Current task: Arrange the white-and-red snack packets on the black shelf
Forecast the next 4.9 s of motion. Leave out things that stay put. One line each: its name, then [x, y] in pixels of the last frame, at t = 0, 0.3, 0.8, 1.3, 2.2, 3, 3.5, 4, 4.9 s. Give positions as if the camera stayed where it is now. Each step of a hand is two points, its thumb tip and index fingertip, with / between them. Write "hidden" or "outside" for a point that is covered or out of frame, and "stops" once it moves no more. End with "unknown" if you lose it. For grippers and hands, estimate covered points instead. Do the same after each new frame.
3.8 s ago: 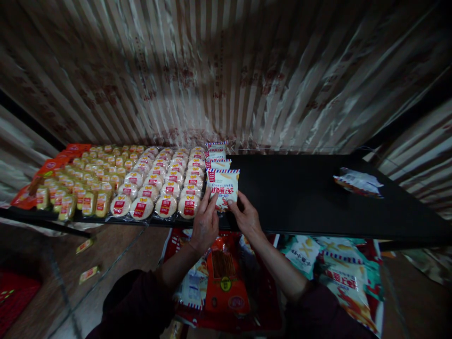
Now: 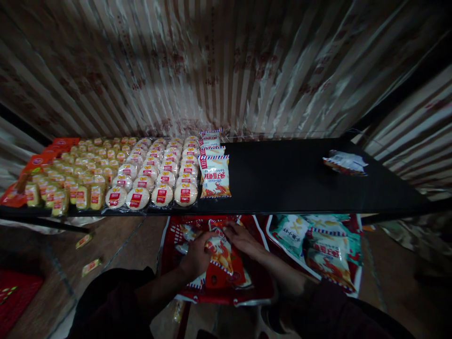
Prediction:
white-and-red snack packet: [220, 250] [229, 249] [256, 241] [245, 206] [246, 191] [255, 207] [246, 203] [237, 204] [246, 208]
left hand: [204, 252]/[217, 237] [214, 238]/[226, 236] [244, 233]/[243, 213] [243, 207]/[225, 183] [235, 193]/[215, 174] [241, 200]/[239, 182] [246, 203]/[241, 186] [231, 194]/[238, 189] [238, 197]/[242, 181]
right hand: [223, 227]/[221, 227] [241, 237]/[231, 230] [270, 226]/[256, 204] [267, 203]/[261, 181] [260, 211]/[262, 189] [255, 228]/[257, 206] [248, 233]/[241, 213] [240, 239]/[238, 216] [234, 231]/[255, 196]

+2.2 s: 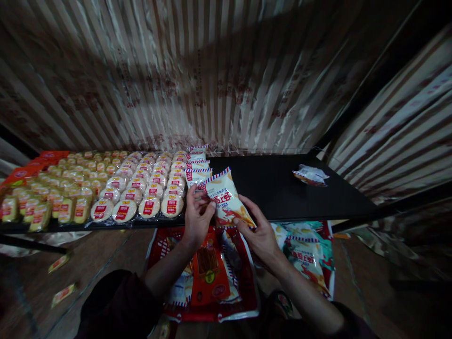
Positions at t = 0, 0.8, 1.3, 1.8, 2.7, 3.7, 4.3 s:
white-and-red snack packet: [225, 200] [230, 213] [223, 210] [216, 212] [224, 215] [236, 197] [236, 198]
left hand: [215, 202]/[198, 185] [218, 207]/[218, 191] [221, 209]/[220, 195] [210, 202]/[218, 198] [215, 205]/[221, 191] [232, 224]/[230, 198] [232, 225]/[232, 203]
right hand: [235, 217]/[238, 198] [231, 232]/[230, 211] [227, 238]/[218, 218] [219, 244]/[215, 221] [214, 238]/[232, 204] [239, 217]/[247, 203] [239, 213]/[246, 202]

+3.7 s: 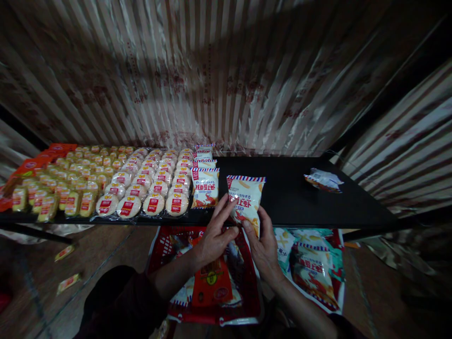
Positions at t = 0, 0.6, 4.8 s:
white-and-red snack packet: [244, 201] [244, 200] [224, 152]
left hand: [239, 229]/[238, 201] [239, 229]/[239, 206] [238, 162]/[237, 159]

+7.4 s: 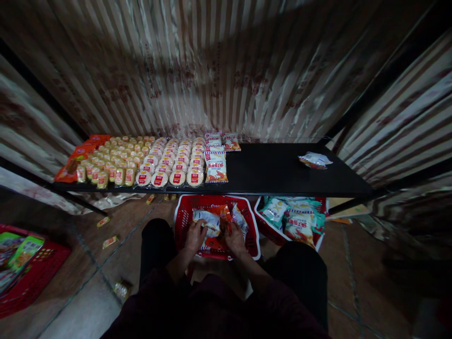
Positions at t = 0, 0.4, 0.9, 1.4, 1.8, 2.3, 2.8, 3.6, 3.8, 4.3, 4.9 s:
white-and-red snack packet: [207, 222] [209, 221] [207, 219] [214, 216] [216, 217] [219, 214] [224, 216] [226, 222] [223, 221] [219, 214] [217, 212]
large orange snack packet: [223, 224] [223, 225] [222, 225] [219, 244] stops
left hand: [204, 228]/[206, 223] [206, 232]/[207, 220] [204, 226]/[206, 217] [210, 225]/[214, 217] [210, 223]/[213, 212] [207, 221]/[209, 210] [212, 219]/[212, 217] [224, 218]/[223, 217] [221, 216]/[220, 215] [215, 210]/[215, 211] [213, 208]/[214, 212]
right hand: [228, 230]/[225, 221] [228, 230]/[226, 221] [226, 231]/[226, 218] [220, 228]/[224, 214] [224, 219]/[224, 213] [226, 211]/[226, 211] [233, 200]/[230, 203] [228, 199]/[227, 201] [230, 199]/[228, 197] [225, 208]/[222, 208] [225, 216]/[222, 210]

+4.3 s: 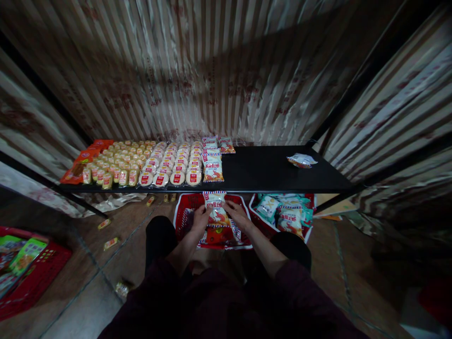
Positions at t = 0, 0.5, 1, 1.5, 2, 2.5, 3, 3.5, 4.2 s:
white-and-red snack packet: [216, 208] [214, 206] [215, 206] [218, 207] [212, 209] [213, 212] [218, 219] [222, 214] [219, 214]
left hand: [213, 206]/[213, 208] [211, 203]/[212, 209] [211, 207]/[206, 203] [213, 207]/[214, 207] [214, 204]/[212, 205] [208, 201]/[212, 203] [212, 207]/[217, 206] [221, 218]/[220, 212] [222, 222]/[220, 212]
right hand: [222, 203]/[219, 204] [222, 210]/[219, 206] [222, 214]/[222, 203] [220, 215]/[221, 204] [214, 222]/[215, 208] [222, 213]/[224, 203] [225, 207]/[223, 211] [230, 203]/[228, 208] [230, 214]/[224, 208]

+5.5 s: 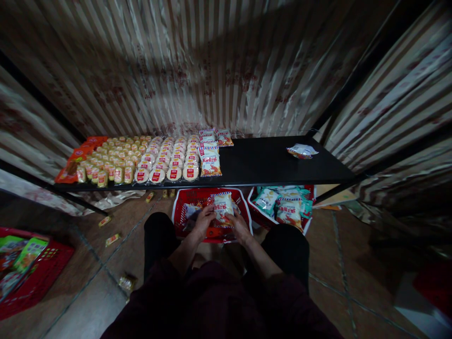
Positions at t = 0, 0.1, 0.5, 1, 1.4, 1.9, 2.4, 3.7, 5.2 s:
white-and-red snack packet: [222, 207] [222, 208] [223, 207] [229, 202] [230, 193] [235, 180] [238, 168] [234, 146] [228, 142]
left hand: [217, 214]/[216, 207] [218, 213]/[215, 207] [218, 208]/[217, 208] [223, 205]/[220, 204] [225, 197]/[223, 196] [227, 184]/[228, 183] [231, 175]/[228, 169] [235, 161]/[231, 152] [233, 155]/[230, 148]
right hand: [226, 213]/[225, 206] [226, 212]/[225, 206] [228, 213]/[225, 206] [232, 206]/[229, 201] [237, 199]/[235, 191] [243, 184]/[240, 178] [246, 171]/[243, 168] [237, 148]/[237, 147] [232, 143]/[234, 141]

